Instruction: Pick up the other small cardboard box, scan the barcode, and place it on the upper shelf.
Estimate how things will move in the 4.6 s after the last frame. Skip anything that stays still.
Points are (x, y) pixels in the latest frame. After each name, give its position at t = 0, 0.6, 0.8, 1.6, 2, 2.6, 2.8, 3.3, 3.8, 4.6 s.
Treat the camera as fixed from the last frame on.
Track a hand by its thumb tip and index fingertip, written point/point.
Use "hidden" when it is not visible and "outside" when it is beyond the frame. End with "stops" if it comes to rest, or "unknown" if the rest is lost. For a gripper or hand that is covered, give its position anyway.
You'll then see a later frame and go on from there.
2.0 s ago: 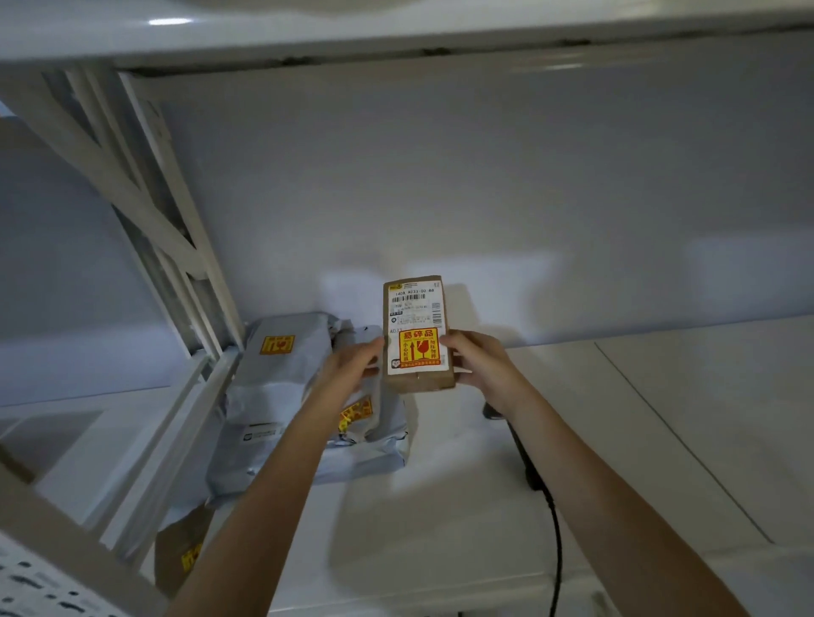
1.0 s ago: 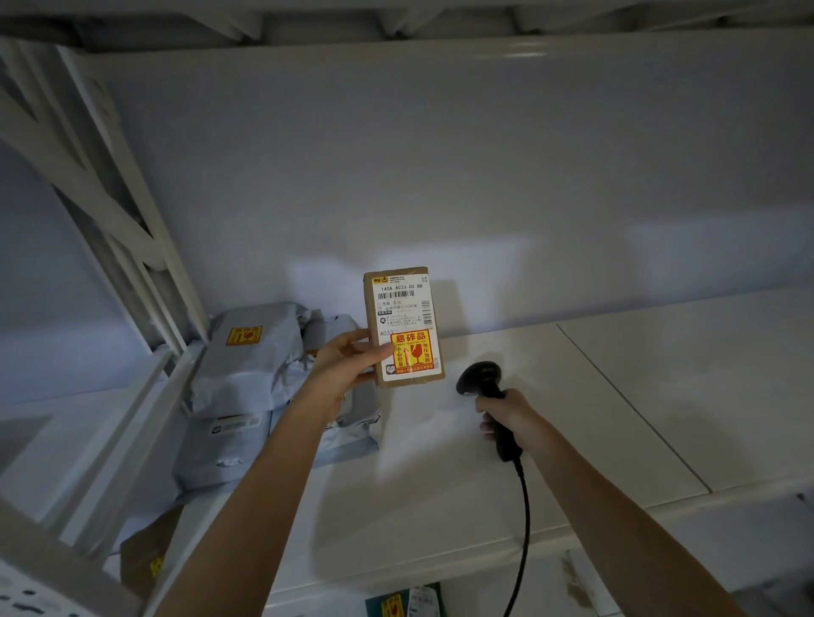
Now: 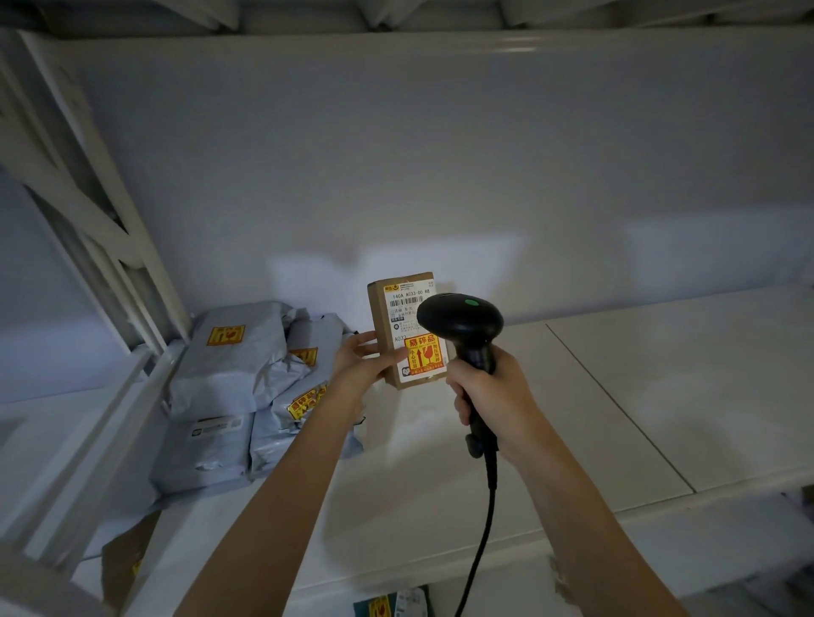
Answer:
small cardboard box with label: (408, 329) (381, 333) (379, 339) (401, 366) (444, 377) (772, 414) outside hidden hidden hidden
black corded barcode scanner: (474, 366) (470, 397) (463, 401) (462, 411) (460, 402) stops
left hand: (406, 352)/(382, 337) (365, 340)/(357, 345) (360, 344)/(355, 349) (379, 362)/(376, 373) (429, 406)/(408, 377) (732, 442)/(627, 364) outside unknown
right hand: (447, 374)/(453, 377) (447, 379)/(457, 383) (442, 386)/(448, 392) (451, 392)/(440, 347) (462, 415)/(465, 363) outside outside unknown

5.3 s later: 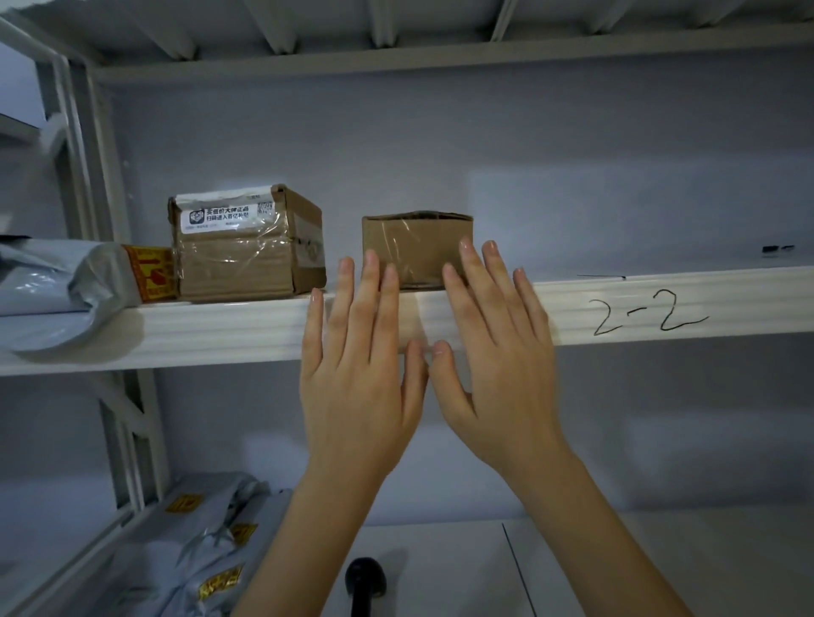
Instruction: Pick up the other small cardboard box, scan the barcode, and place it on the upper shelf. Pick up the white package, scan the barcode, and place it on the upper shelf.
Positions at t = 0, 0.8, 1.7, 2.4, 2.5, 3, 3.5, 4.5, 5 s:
black corded barcode scanner: (364, 592) (364, 592) (364, 592) (364, 592) (364, 592) (364, 592) (364, 592) (364, 592) outside
bulky white plastic package: (184, 524) (184, 524) (189, 519) (211, 503) (221, 501) (262, 495) (281, 497) (333, 532) (323, 535)
left hand: (405, 326)/(379, 263) outside/(168, 585) (193, 552)/(144, 527) (184, 538)/(171, 515) (188, 545)/(181, 518) (249, 540)/(239, 485) (263, 525)/(238, 487) (281, 537)/(288, 514) (273, 539)/(274, 513)
right hand: (439, 324)/(450, 264) (274, 548)/(288, 532) (194, 542)/(198, 542) (210, 502)/(203, 522) (214, 509)/(211, 524) (264, 507)/(255, 514) (307, 511)/(318, 512) (362, 516)/(341, 526) (350, 614)/(353, 616)

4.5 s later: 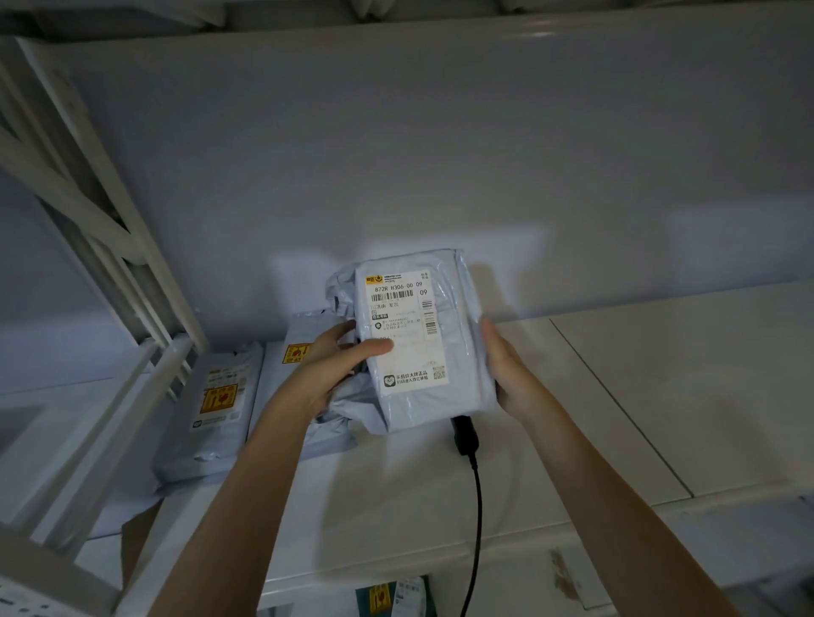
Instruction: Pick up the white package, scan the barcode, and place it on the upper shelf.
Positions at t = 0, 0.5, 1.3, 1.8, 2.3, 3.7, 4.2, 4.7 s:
black corded barcode scanner: (464, 433) (461, 434) (499, 354) (476, 368) (527, 363) (481, 423) stops
bulky white plastic package: (417, 338) (398, 342) (409, 332) (421, 335) (397, 333) (502, 383) hidden hidden
left hand: (390, 346)/(378, 325) (377, 349)/(352, 327) (396, 341)/(379, 323) (416, 345)/(386, 325) (381, 337)/(373, 331) (441, 352)/(457, 373) unknown
right hand: (473, 318)/(445, 330) (445, 403)/(446, 404) (475, 367)/(470, 355) (457, 378)/(461, 381) (509, 345)/(515, 350) (543, 429)/(573, 344) outside unknown

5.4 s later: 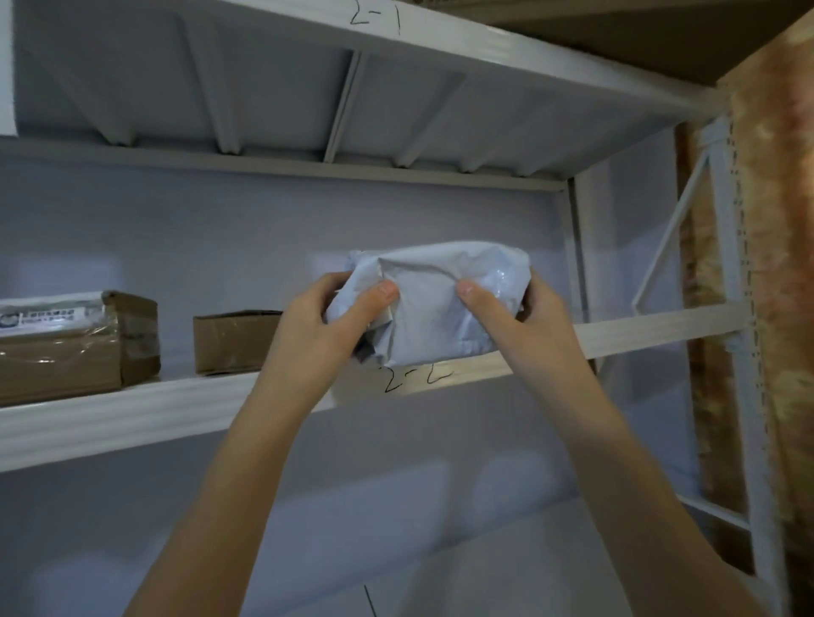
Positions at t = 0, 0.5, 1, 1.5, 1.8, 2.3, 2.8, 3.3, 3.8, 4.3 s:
bulky white plastic package: (432, 303) (413, 311) (409, 314) (405, 317) (405, 317) hidden hidden hidden hidden hidden
left hand: (389, 280)/(389, 286) (387, 289)/(364, 320) (418, 352)/(387, 308) (382, 423)/(384, 381) outside/(206, 588) outside outside outside outside outside
right hand: (459, 285)/(471, 268) (431, 295)/(435, 288) (429, 350)/(436, 303) (417, 406)/(400, 377) (282, 573)/(268, 548) outside outside outside outside outside

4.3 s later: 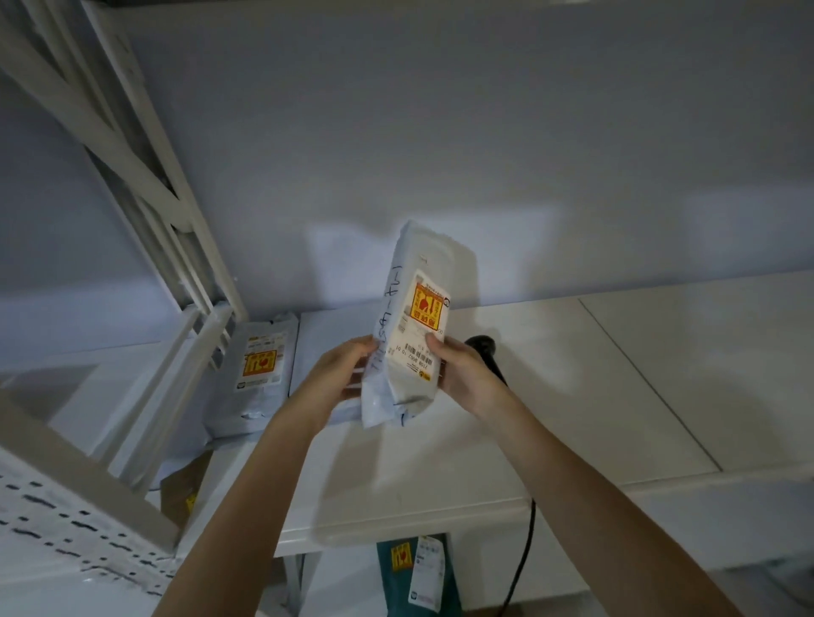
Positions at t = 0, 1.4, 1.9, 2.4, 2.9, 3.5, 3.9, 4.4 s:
black corded barcode scanner: (490, 363) (504, 384) (578, 378) (569, 400) (589, 383) (533, 379) (533, 387) hidden
long narrow white plastic package: (412, 324) (432, 317) (425, 296) (447, 292) (441, 288) (433, 328) (475, 349) (535, 360)
left hand: (377, 341)/(389, 353) (435, 333)/(416, 321) (436, 322)/(415, 309) (460, 320)/(436, 304) (456, 315)/(436, 302) (430, 318)/(409, 325) (465, 332)/(444, 336) (524, 347)/(512, 353)
right hand: (419, 339)/(407, 336) (488, 392)/(490, 395) (547, 375)/(553, 381) (544, 400)/(555, 410) (556, 384)/(566, 393) (508, 366)/(516, 374) (512, 373)/(514, 388) (600, 419)/(585, 346)

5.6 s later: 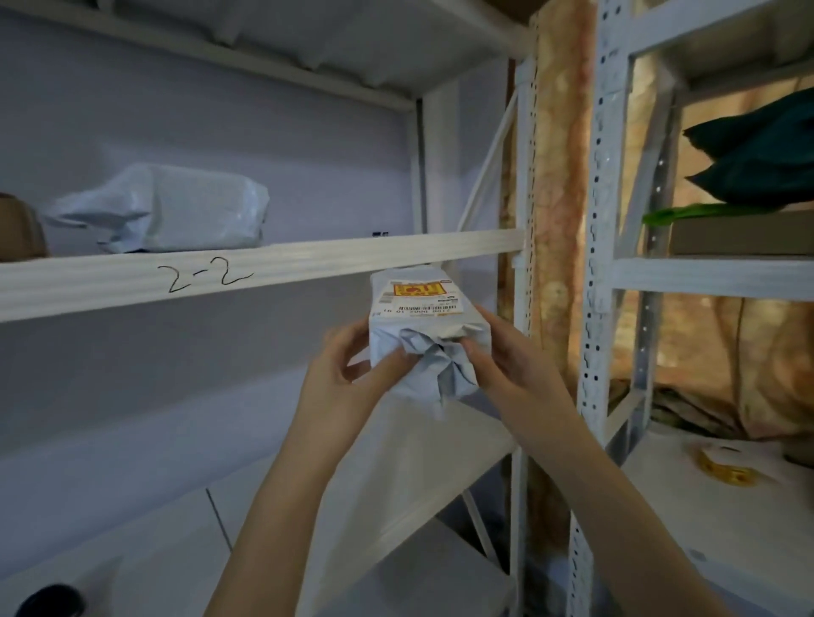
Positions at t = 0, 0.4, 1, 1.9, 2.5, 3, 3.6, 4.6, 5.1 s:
long narrow white plastic package: (427, 331) (398, 251) (346, 225) (319, 228) (314, 222) hidden hidden hidden hidden
left hand: (427, 343)/(402, 316) (386, 236)/(378, 229) (348, 206)/(342, 223) (346, 252)/(327, 220) (163, 480)/(124, 459) outside outside outside outside
right hand: (456, 341)/(444, 298) (428, 240)/(416, 221) (374, 208)/(360, 209) (360, 246)/(357, 216) (207, 439)/(183, 412) outside outside outside outside

